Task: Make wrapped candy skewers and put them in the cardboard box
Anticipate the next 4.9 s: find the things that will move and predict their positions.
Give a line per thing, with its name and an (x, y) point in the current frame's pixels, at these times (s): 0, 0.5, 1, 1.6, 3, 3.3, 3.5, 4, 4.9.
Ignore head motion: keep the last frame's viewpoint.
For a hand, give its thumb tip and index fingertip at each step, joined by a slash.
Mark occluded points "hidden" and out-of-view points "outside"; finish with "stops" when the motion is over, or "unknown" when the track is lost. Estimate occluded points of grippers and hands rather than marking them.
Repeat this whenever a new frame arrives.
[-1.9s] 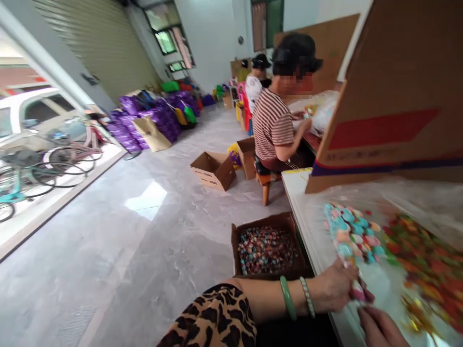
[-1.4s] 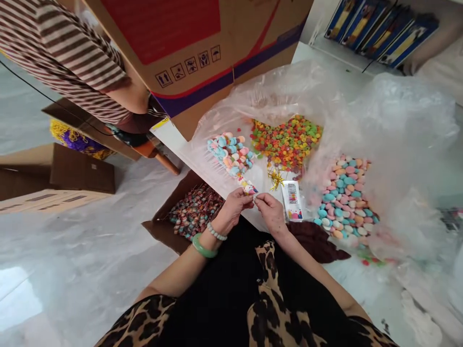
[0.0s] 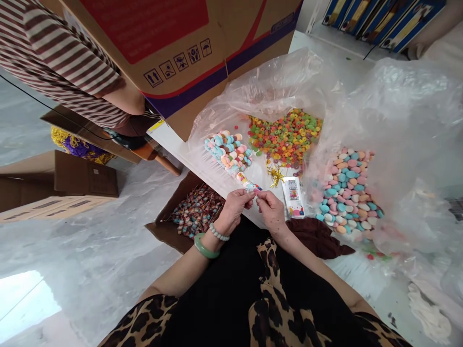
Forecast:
wrapped candy skewer: (246, 183) (240, 183) (239, 183) (241, 185) (242, 180) (243, 183) (236, 182) (245, 192) (250, 177)
left hand: (258, 192)/(251, 200) (252, 188)/(249, 195) (251, 188)/(245, 196) (252, 191)/(251, 196) (257, 189)/(262, 192) (254, 192)/(259, 197) (244, 185)/(251, 187) (257, 204)/(261, 195) (245, 191)/(242, 200)
right hand: (259, 199)/(257, 198) (255, 201)/(247, 200) (251, 202)/(246, 202) (257, 199)/(250, 200) unknown

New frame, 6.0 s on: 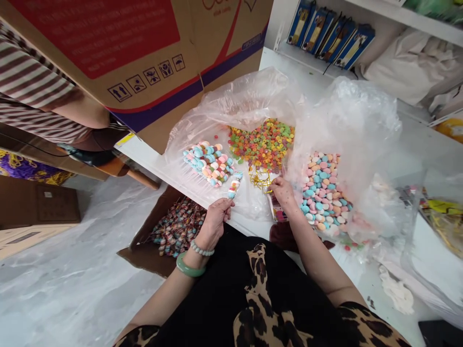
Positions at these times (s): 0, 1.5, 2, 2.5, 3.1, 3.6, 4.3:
wrapped candy skewer: (234, 186) (244, 189) (247, 259) (243, 225) (203, 237) hidden hidden
clear printed wrapper: hidden hidden hidden hidden hidden (278, 199) (259, 204)
gold twist tie: (271, 186) (239, 203) (236, 201) (232, 198) (214, 233) hidden hidden
left hand: (233, 199)/(232, 206) (238, 198)/(236, 210) (236, 233)/(227, 234) (223, 193)/(240, 201) (202, 243)/(200, 245) (228, 222)/(229, 219) (270, 206)/(269, 206)
right hand: (272, 187)/(271, 189) (239, 203)/(240, 200) (238, 229)/(238, 234) (234, 201)/(237, 215) (228, 230)/(226, 232) (286, 203)/(287, 196) (266, 202)/(266, 211)

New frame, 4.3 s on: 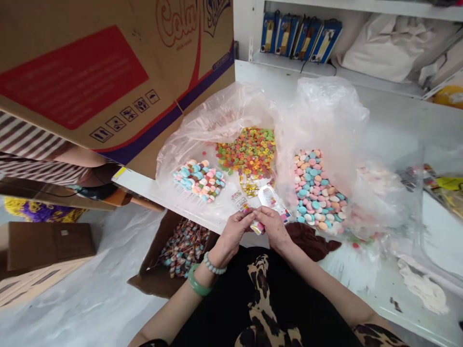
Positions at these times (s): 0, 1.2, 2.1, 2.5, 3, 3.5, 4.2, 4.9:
pastel candy skewer: hidden hidden (222, 199) (242, 207) (236, 231) (237, 240) (237, 228) (232, 228)
clear printed wrapper: (248, 214) (161, 224) (196, 229) (201, 206) (204, 218) (200, 230) (203, 221) (214, 222)
left hand: (258, 215)/(260, 214) (162, 215)/(167, 217) (196, 222)/(201, 229) (198, 203)/(198, 204) (199, 213)/(201, 216) (198, 227)/(197, 227) (201, 218)/(201, 220) (219, 221)/(220, 218)
right hand: (254, 212)/(257, 220) (177, 188)/(171, 181) (233, 214)/(235, 215) (253, 227)/(256, 232) (256, 249)/(256, 253) (264, 254)/(260, 257) (262, 242)/(261, 245) (247, 245)/(247, 249)

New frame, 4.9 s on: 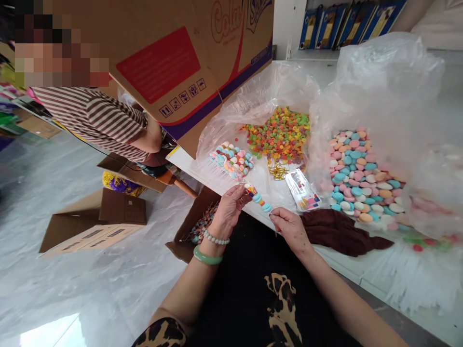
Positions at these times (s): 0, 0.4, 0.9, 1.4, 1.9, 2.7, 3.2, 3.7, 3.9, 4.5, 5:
pastel candy skewer: (258, 198) (255, 198) (262, 201) (259, 206) (265, 203) (265, 203) (257, 203) (252, 206) (239, 198) (255, 188) (250, 193)
clear printed wrapper: (241, 189) (243, 188) (257, 196) (256, 202) (264, 203) (264, 202) (256, 202) (250, 208) (239, 198) (255, 188) (250, 193)
left hand: (245, 187)/(247, 187) (245, 182)/(251, 186) (265, 198)/(271, 201) (252, 188)/(253, 189) (265, 195)/(266, 197) (262, 195)/(266, 200) (254, 198)/(252, 194) (252, 197)/(253, 196) (246, 195)/(244, 197) (259, 202)/(258, 203) (264, 214)/(263, 216)
right hand: (271, 216)/(271, 222) (274, 218)/(274, 221) (271, 216)/(272, 217) (269, 218)/(269, 224) (274, 211)/(275, 218) (272, 213)/(275, 225) (272, 212)/(279, 225) (273, 217)/(272, 222) (264, 226)/(266, 231) (270, 216)/(270, 219) (274, 218)/(271, 221)

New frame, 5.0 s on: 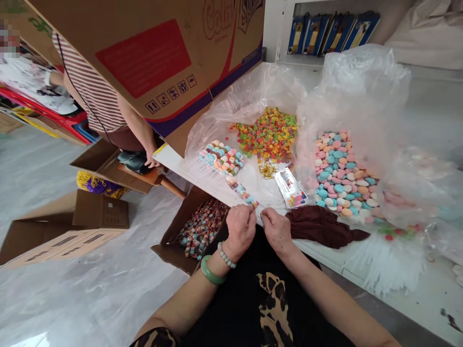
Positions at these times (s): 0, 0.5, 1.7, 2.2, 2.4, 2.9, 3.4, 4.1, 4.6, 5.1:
pastel candy skewer: (241, 191) (247, 196) (234, 196) (239, 198) (246, 196) (254, 196) (244, 199) (254, 191) (242, 179) (232, 179)
clear printed wrapper: (241, 191) (247, 196) (235, 198) (239, 198) (246, 196) (254, 196) (244, 199) (254, 191) (242, 179) (232, 179)
left hand: (254, 211)/(254, 213) (255, 200)/(255, 208) (252, 205)/(252, 208) (254, 206)/(259, 211) (260, 208)/(264, 204) (266, 215)/(267, 209) (259, 198)/(262, 206) (262, 208)/(261, 218) (241, 195)/(240, 202) (229, 192)/(230, 200)

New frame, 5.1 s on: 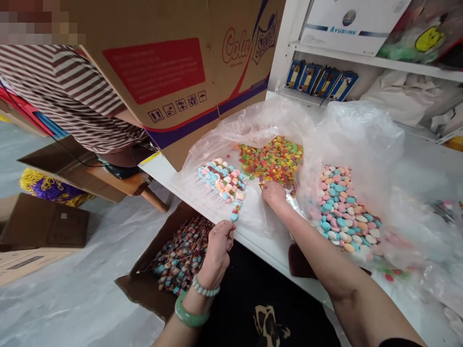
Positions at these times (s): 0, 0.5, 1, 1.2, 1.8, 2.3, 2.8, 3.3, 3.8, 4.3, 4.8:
pastel candy skewer: (237, 206) (254, 206) (262, 208) (259, 202) (273, 214) (274, 216) (274, 214) (274, 214) (276, 287) (267, 212) (246, 269)
clear printed wrapper: (237, 206) (254, 206) (262, 208) (259, 202) (273, 214) (274, 216) (274, 214) (274, 214) (276, 287) (267, 212) (246, 269)
gold twist tie: hidden hidden (290, 194) (291, 201) (268, 230) (267, 234) (264, 226) (268, 231) (260, 234) (249, 238) (257, 272)
left hand: (234, 222)/(233, 230) (253, 222)/(249, 227) (262, 223)/(260, 228) (264, 221)/(260, 226) (268, 231)/(264, 236) (270, 235)/(265, 240) (271, 231)/(264, 238) (271, 226)/(264, 237) (266, 266)/(253, 268) (250, 225)/(249, 225) (247, 283)/(246, 278)
right hand: (265, 191)/(262, 191) (285, 196)/(286, 195) (297, 195)/(299, 194) (296, 198)/(298, 198) (276, 228)/(277, 225) (272, 240)/(270, 238) (269, 230)/(259, 228) (268, 232)/(273, 231) (263, 273)/(261, 277) (255, 223)/(248, 237) (253, 263)/(252, 274)

